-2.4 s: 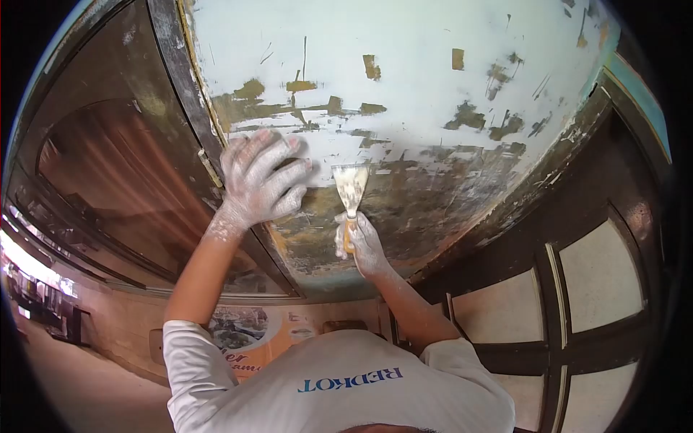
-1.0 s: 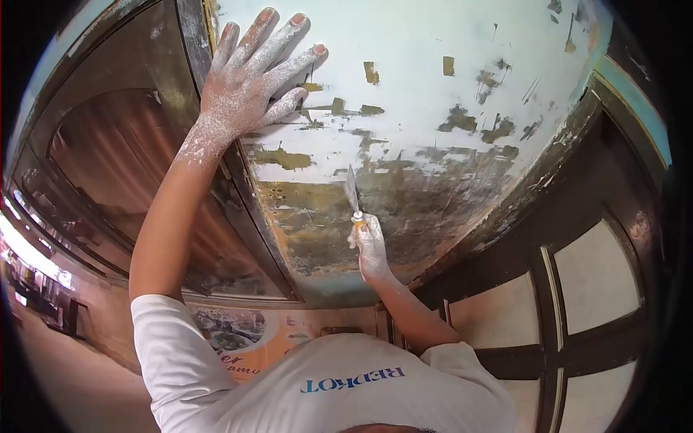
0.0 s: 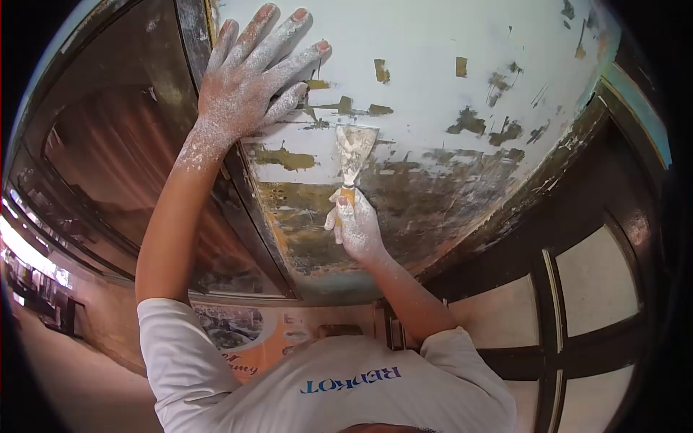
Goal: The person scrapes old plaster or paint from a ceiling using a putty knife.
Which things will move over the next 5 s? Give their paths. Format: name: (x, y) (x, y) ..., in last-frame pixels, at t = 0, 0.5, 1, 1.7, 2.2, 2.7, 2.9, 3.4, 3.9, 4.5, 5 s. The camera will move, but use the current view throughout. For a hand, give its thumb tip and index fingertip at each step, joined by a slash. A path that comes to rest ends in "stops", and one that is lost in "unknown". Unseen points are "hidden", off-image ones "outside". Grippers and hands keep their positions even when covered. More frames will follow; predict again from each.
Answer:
putty knife with yellow handle: (349, 181) (339, 212) (333, 178) (343, 163) (351, 189) (343, 224) (342, 209) (319, 219) (317, 227) (301, 229) (281, 213)
left hand: (297, 81)/(324, 46) (280, 75)/(316, 42) (267, 62)/(296, 30) (264, 61)/(288, 28) (262, 59)/(286, 27) (256, 64)/(277, 29) (253, 79)/(274, 45) unknown
right hand: (339, 197)/(333, 203) (331, 224)/(327, 232) (325, 199)/(320, 207) (334, 181)/(327, 191) (339, 206)/(335, 212) (338, 237)/(336, 244) (336, 225)/(332, 231) (314, 235)/(313, 235) (312, 240)/(311, 240) (296, 242)/(298, 242) (279, 231)/(282, 227)

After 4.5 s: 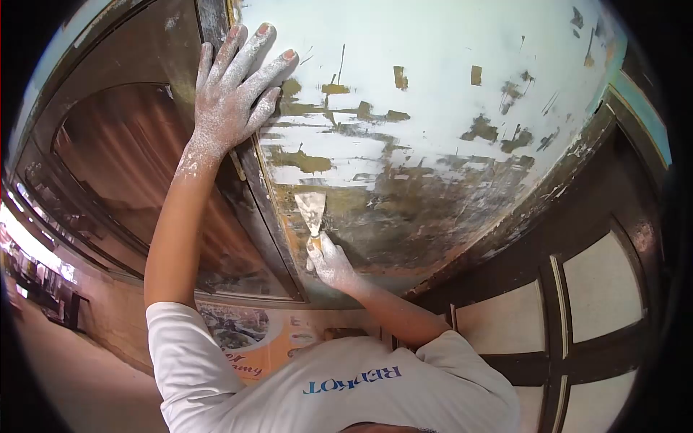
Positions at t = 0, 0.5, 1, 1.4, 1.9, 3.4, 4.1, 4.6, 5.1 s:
putty knife with yellow handle: (314, 232) (295, 215) (370, 210) (416, 197) (402, 170) (349, 153) (326, 152) (403, 173) (477, 181)
right hand: (309, 244)/(311, 244) (292, 233)/(295, 229) (377, 221)/(384, 215) (433, 206)/(446, 204) (428, 178)/(442, 177) (370, 161)/(388, 149) (344, 162)/(360, 151) (420, 184)/(434, 175) (487, 192)/(499, 191)

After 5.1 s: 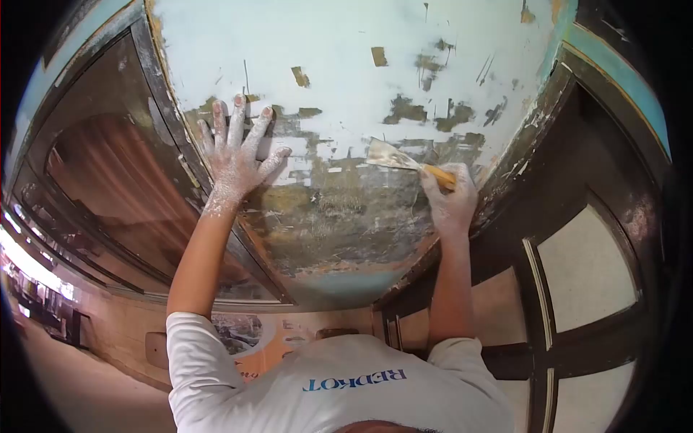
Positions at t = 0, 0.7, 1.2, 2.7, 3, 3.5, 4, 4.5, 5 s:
putty knife with yellow handle: (414, 166) (381, 171) (390, 171) (318, 164) (301, 162) (272, 161) (290, 159) (303, 159) (256, 178)
left hand: (285, 148)/(267, 108) (281, 153)/(267, 117) (272, 165)/(260, 135) (269, 190)/(254, 160) (267, 196)/(253, 164) (237, 217)/(197, 162) (239, 204)/(204, 156) (244, 191)/(213, 164) (257, 204)/(209, 176)
right hand: (425, 175)/(440, 173) (399, 184)/(414, 180) (400, 181)/(415, 177) (327, 170)/(346, 163) (307, 169)/(322, 163) (288, 174)/(300, 165) (305, 168)/(319, 161) (308, 166)/(322, 159) (271, 188)/(279, 174)

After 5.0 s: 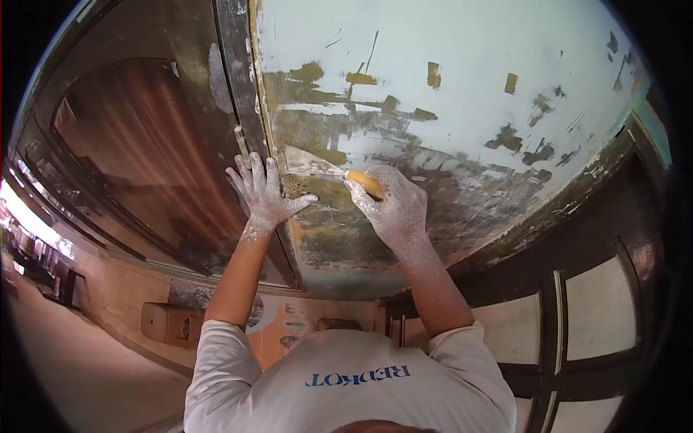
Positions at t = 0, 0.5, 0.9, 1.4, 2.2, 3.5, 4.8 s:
putty knife with yellow handle: (338, 172) (384, 182) (406, 185) (428, 191) (381, 199) (339, 217) (351, 208)
right hand: (356, 188)/(367, 174) (399, 194)/(415, 184) (419, 199)/(430, 192) (438, 205)/(448, 203) (394, 215)/(398, 207) (405, 141)/(379, 110) (427, 81)/(397, 41)

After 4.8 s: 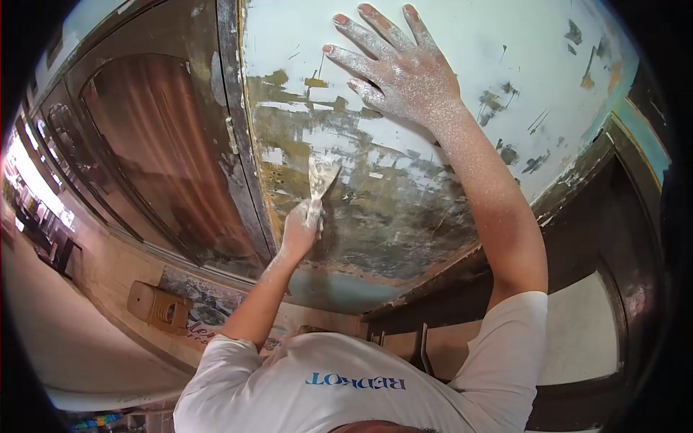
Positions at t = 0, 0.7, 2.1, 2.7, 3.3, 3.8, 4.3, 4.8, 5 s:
putty knife with yellow handle: (316, 198) (317, 195) (276, 202) (282, 205) (283, 202) (280, 187) (275, 202) (266, 180) (299, 207)
left hand: (318, 202)/(321, 217) (318, 197)/(325, 213) (278, 209)/(278, 209) (281, 209)/(288, 222) (283, 206)/(290, 220) (280, 196)/(286, 211) (275, 202)/(282, 212) (267, 184)/(275, 201) (299, 210)/(306, 223)

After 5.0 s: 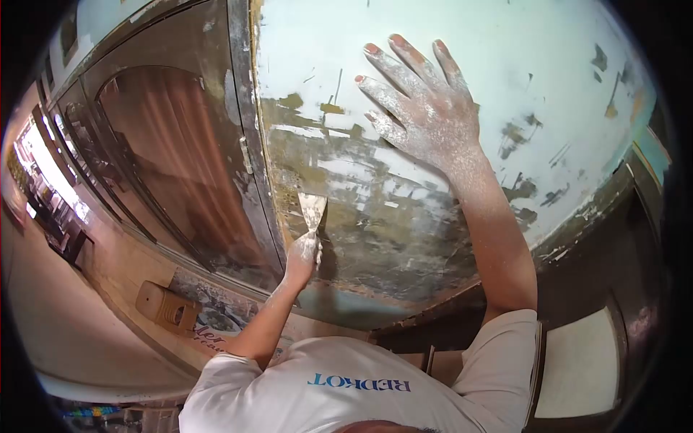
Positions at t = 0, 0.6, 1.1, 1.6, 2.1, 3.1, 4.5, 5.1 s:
putty knife with yellow handle: (312, 229) (322, 199) (343, 248) (354, 230) (368, 247) (376, 242) (388, 229) (339, 222)
left hand: (312, 233)/(319, 245) (322, 203)/(330, 220) (341, 260)/(340, 254) (360, 239)/(357, 248) (375, 256)/(369, 263) (383, 251)/(378, 260) (395, 242)/(389, 251) (344, 231)/(343, 245)
right hand: (376, 107)/(363, 78) (449, 84)/(446, 44) (446, 79)/(440, 44) (450, 87)/(449, 52) unknown

